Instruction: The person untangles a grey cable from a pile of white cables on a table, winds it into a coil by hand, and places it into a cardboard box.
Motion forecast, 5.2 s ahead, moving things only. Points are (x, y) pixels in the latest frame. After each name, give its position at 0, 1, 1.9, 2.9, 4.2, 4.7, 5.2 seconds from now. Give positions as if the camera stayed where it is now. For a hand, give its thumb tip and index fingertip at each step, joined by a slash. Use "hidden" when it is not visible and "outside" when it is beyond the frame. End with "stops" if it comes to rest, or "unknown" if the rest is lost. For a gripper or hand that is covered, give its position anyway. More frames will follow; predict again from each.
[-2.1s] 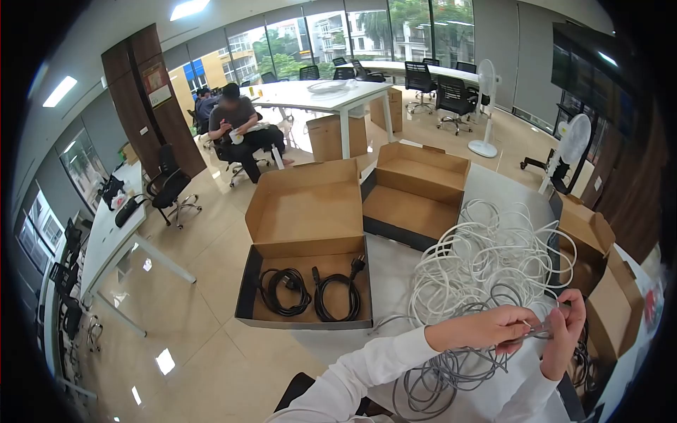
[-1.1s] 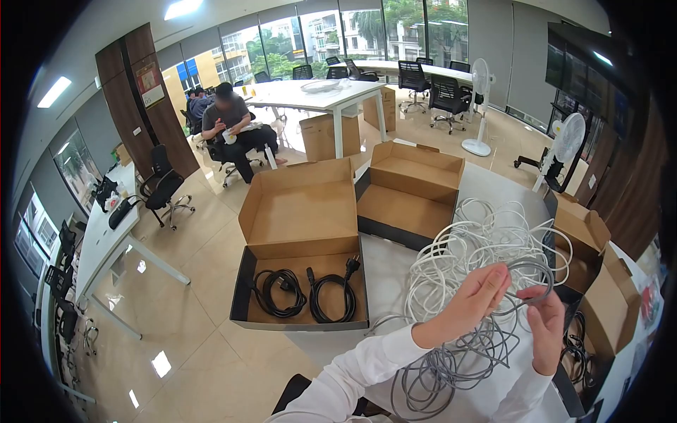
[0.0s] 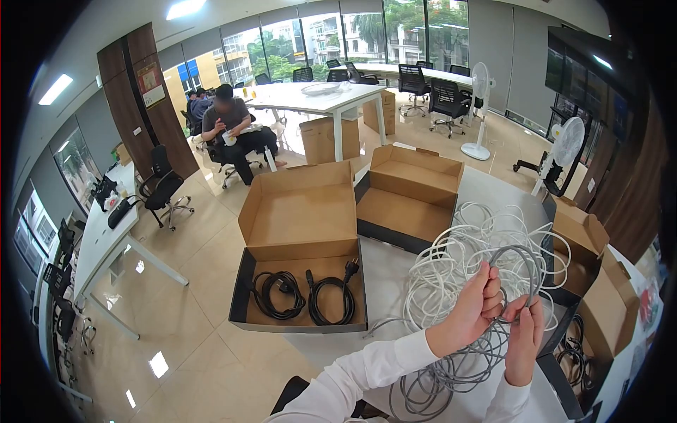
grey network cable: (515, 281) (518, 275) (553, 265) (565, 265) (518, 300) (509, 299) (523, 317)
left hand: (484, 261)/(492, 277) (494, 261)/(493, 282) (530, 306)/(528, 282) (497, 269)/(499, 268) (504, 300)/(507, 295) (503, 289)/(505, 283) (515, 289)/(491, 313)
right hand: (524, 308)/(517, 309) (522, 310)/(527, 298) (563, 287)/(554, 296) (572, 287)/(566, 289) (525, 310)/(547, 271) (519, 301)/(524, 283) (544, 310)/(539, 297)

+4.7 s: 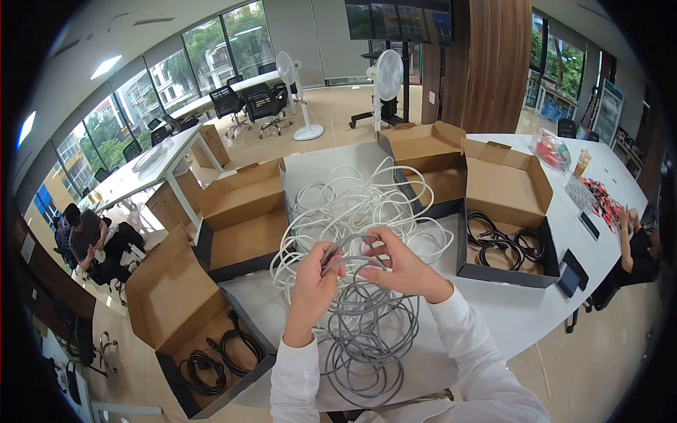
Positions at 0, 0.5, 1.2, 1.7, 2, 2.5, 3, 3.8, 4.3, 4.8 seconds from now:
grey network cable: (355, 264) (374, 276) (378, 272) (357, 267) (279, 243) (270, 241) (334, 244) (309, 240) (363, 245) (318, 248)
left hand: (341, 260)/(341, 254) (341, 259)/(337, 293) (348, 278)/(367, 288) (342, 281)/(347, 285) (237, 246)/(257, 257) (226, 251)/(237, 258) (301, 249)/(319, 259) (277, 252)/(295, 260) (358, 257)/(370, 252) (277, 239)/(290, 257)
right hand: (367, 260)/(363, 240) (394, 255)/(380, 247) (399, 235)/(401, 240) (366, 260)/(367, 239) (329, 327)/(320, 329) (356, 256)/(339, 248) (376, 235)/(375, 215) (449, 199)/(442, 184) (379, 263)/(361, 245) (331, 370)/(307, 344)

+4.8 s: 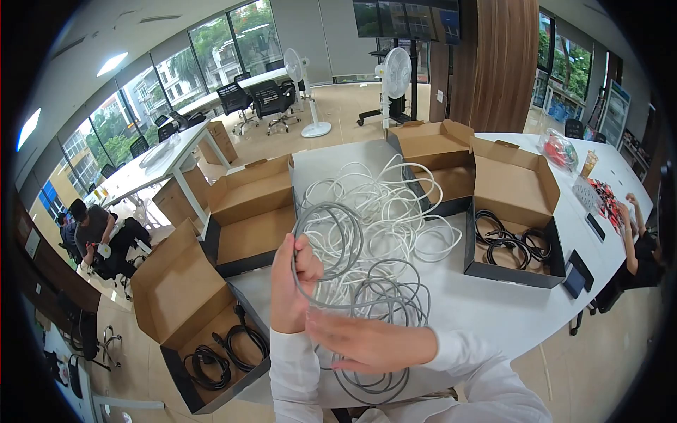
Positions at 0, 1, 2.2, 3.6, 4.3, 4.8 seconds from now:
grey network cable: (328, 243) (374, 261) (372, 252) (357, 246) (314, 234) (344, 239)
left hand: (287, 234)/(300, 251) (345, 240)/(349, 263) (323, 238)/(334, 262) (317, 238)/(329, 255) (273, 249)/(291, 254) (307, 263)/(327, 277)
right hand: (338, 366)/(315, 339) (393, 225)/(382, 236) (422, 216)/(394, 220) (413, 232)/(402, 213) (380, 259)/(375, 265) (378, 262)/(378, 259)

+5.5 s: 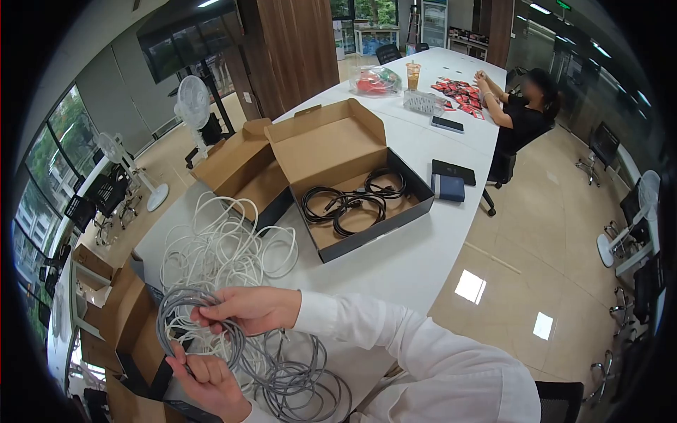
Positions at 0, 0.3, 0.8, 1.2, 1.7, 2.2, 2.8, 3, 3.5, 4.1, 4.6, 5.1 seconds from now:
grey network cable: (199, 328) (202, 321) (208, 311) (202, 333) (201, 329) (213, 329) (206, 335) (210, 335) (213, 325) (204, 330) (208, 337) (194, 345)
left hand: (165, 356)/(181, 360) (169, 342)/(183, 346) (177, 341)/(193, 345) (178, 340)/(190, 349) (180, 332)/(193, 339) (180, 337)/(200, 349) (180, 335)/(199, 343) (182, 337)/(201, 343) (201, 335)/(190, 314) (171, 336)/(177, 312) (189, 343)/(169, 315) (177, 351)/(170, 324)
right hand: (201, 313)/(197, 320) (208, 276)/(198, 286) (219, 266)/(210, 259) (210, 290)/(220, 285) (216, 283)/(183, 294) (218, 271)/(199, 283) (203, 307)/(184, 285) (208, 312)/(186, 281) (210, 303)/(197, 287) (201, 309)/(188, 291) (208, 315)/(193, 299) (198, 332)/(181, 310)

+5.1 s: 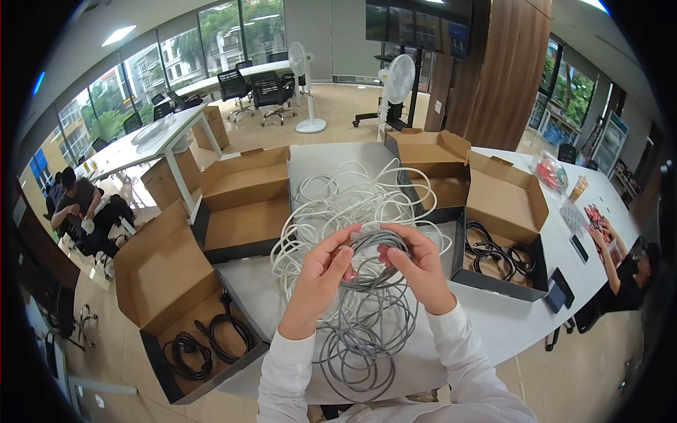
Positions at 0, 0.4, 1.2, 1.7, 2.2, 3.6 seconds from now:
grey network cable: (374, 260) (339, 255) (292, 247) (240, 210) (259, 214) (267, 260)
left hand: (352, 252)/(358, 228) (310, 252)/(307, 221) (271, 309)/(267, 289) (300, 349)/(304, 337) (301, 349)/(305, 340) (338, 389)/(331, 378)
right hand: (389, 254)/(382, 227) (381, 268)/(358, 255) (317, 258)/(304, 249) (254, 208)/(251, 205) (257, 228)/(258, 223) (390, 338)/(397, 310)

